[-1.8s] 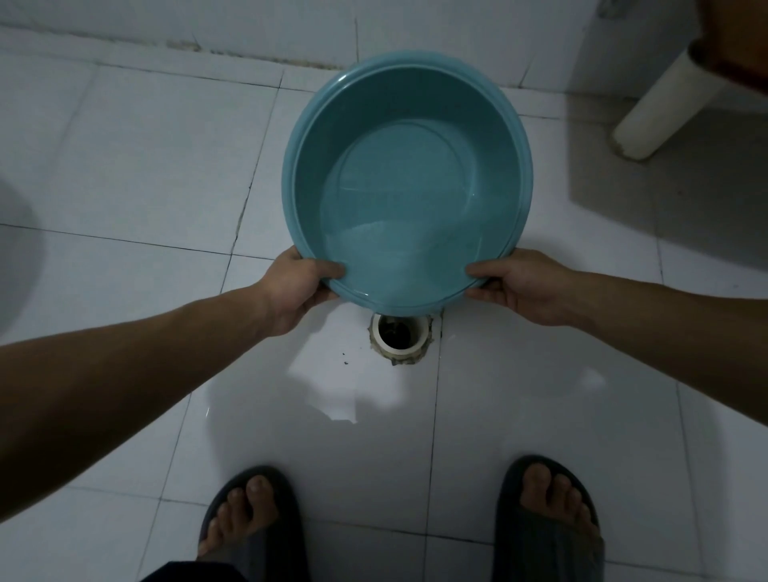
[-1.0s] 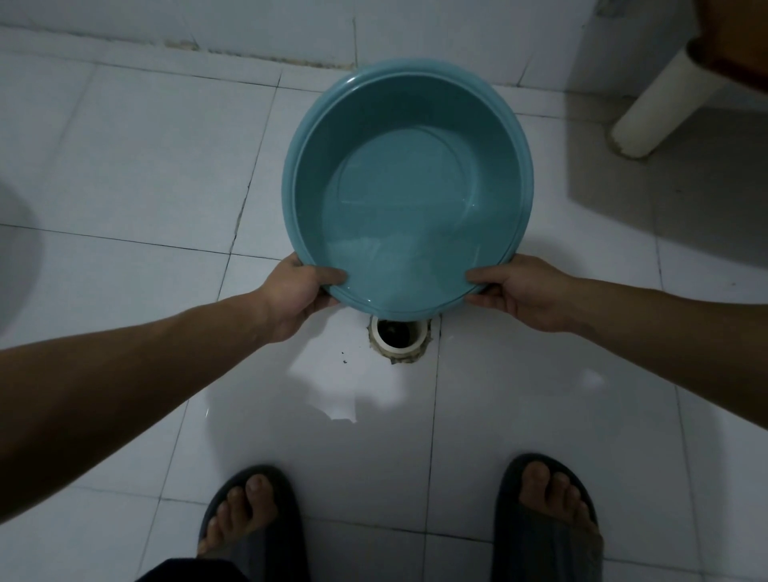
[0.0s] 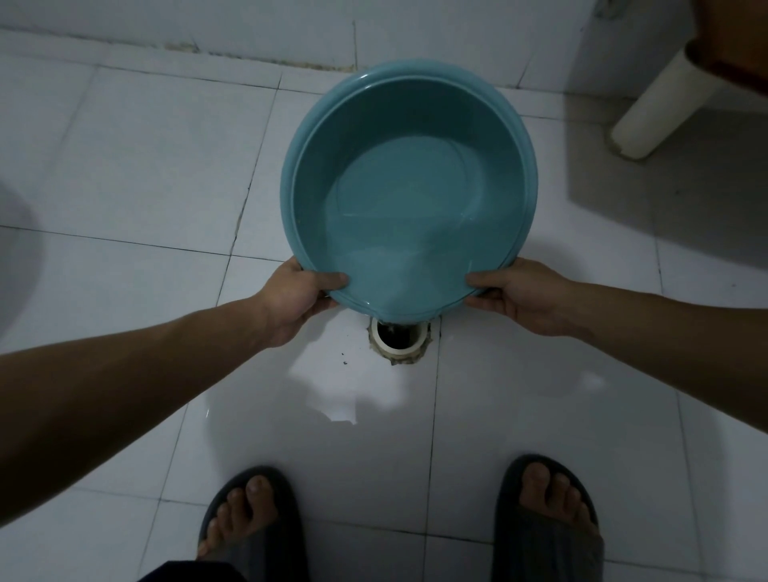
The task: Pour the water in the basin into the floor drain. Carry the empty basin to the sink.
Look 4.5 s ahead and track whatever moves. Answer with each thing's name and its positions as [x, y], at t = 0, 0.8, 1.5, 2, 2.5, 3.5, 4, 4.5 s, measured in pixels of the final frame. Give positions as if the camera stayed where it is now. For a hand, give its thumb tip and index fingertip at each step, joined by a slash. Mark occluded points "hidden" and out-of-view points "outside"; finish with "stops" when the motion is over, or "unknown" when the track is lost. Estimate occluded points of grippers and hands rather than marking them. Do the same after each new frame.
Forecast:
teal plastic basin: [409, 192] [410, 202] [414, 216] [409, 229] [411, 238] [408, 254] [404, 205] [400, 210]
left hand: [350, 280]/[344, 254] [346, 293]/[343, 266] [343, 303]/[343, 275] [337, 310]/[333, 285] [342, 315]/[331, 290] [333, 324]/[323, 298] [326, 295]/[331, 262] [323, 276]/[332, 234]
right hand: [463, 279]/[457, 263] [464, 287]/[459, 269] [471, 298]/[466, 275] [470, 307]/[467, 284] [472, 307]/[477, 287] [479, 314]/[495, 304] [485, 276]/[478, 238] [490, 257]/[477, 205]

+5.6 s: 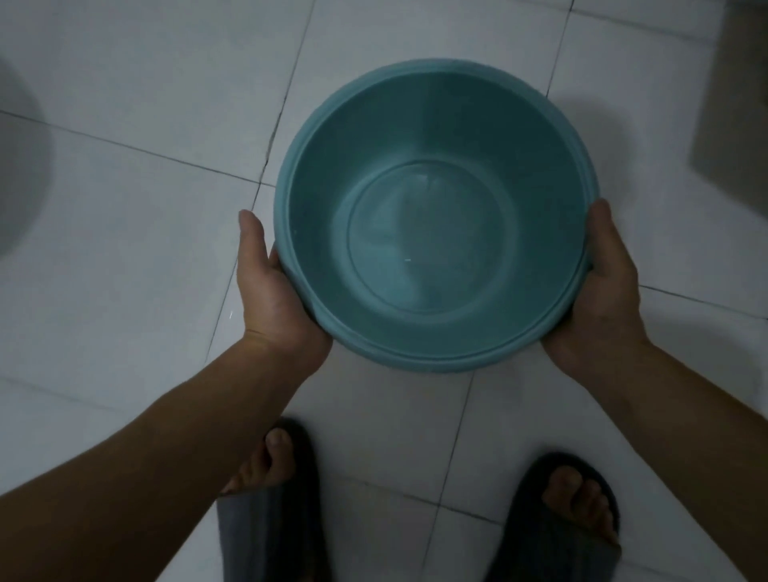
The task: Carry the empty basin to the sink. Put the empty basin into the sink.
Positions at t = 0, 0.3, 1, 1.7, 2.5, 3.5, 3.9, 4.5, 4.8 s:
teal plastic basin: [436, 215] [435, 186] hidden hidden hidden hidden hidden hidden hidden
left hand: [251, 218]/[325, 207] [116, 218]/[258, 196] unknown
right hand: [590, 202]/[532, 196] [719, 144]/[600, 145] unknown

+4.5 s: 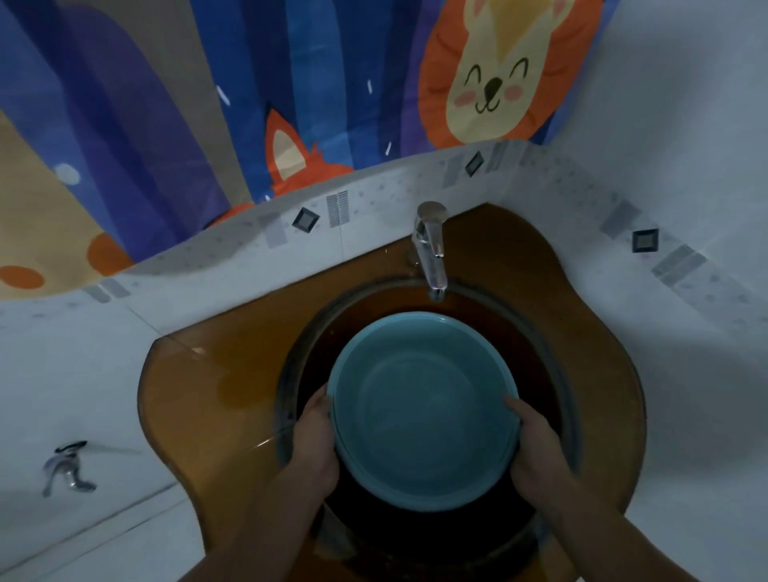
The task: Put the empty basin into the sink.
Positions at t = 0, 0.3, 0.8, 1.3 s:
left hand: [342, 391]/[363, 377] [347, 395]/[364, 380] [340, 393]/[324, 387] [336, 395]/[343, 387]
right hand: [495, 399]/[480, 394] [486, 408]/[473, 405] [501, 387]/[517, 376] [493, 382]/[508, 370]

